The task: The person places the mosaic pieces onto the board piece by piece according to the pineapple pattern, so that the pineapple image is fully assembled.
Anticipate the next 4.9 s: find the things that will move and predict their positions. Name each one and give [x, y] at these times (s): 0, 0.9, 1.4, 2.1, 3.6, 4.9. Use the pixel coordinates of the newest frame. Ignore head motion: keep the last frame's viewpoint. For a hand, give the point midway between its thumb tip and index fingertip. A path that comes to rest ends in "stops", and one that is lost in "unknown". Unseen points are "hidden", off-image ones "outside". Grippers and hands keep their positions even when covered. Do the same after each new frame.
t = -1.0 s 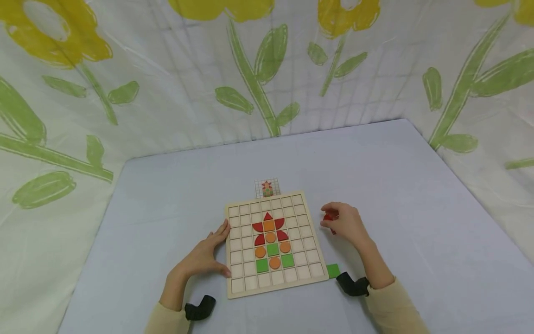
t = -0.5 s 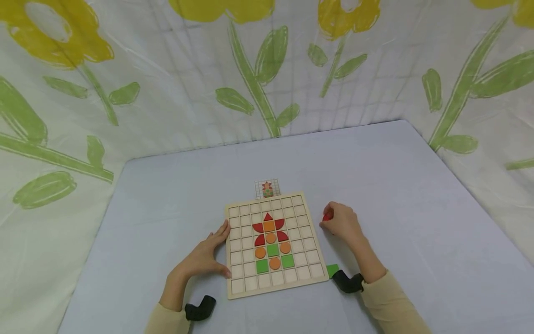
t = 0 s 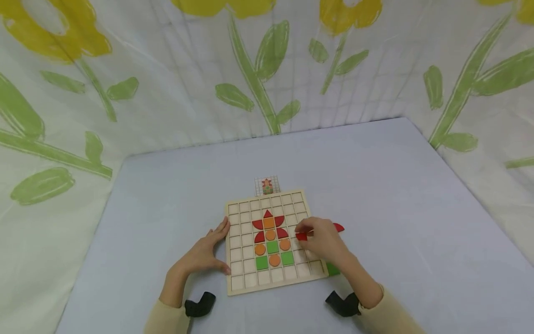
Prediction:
red quarter-circle mosaic piece: [302, 237] [262, 278] stops
green square mosaic piece: [333, 269] [333, 269] [333, 269] [333, 269] [279, 275] [277, 274]
right hand: [294, 239] [259, 280] [259, 280] [321, 257] [275, 277] [334, 223]

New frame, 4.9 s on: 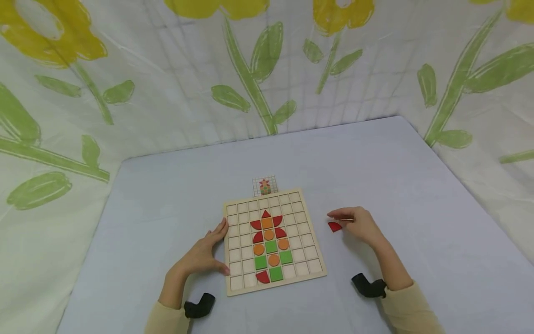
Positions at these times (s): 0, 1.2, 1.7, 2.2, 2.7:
red quarter-circle mosaic piece: [335, 226] [331, 230] [306, 256] [292, 269] [288, 271]
right hand: [332, 222] [328, 233] [304, 259] [287, 273] [286, 273]

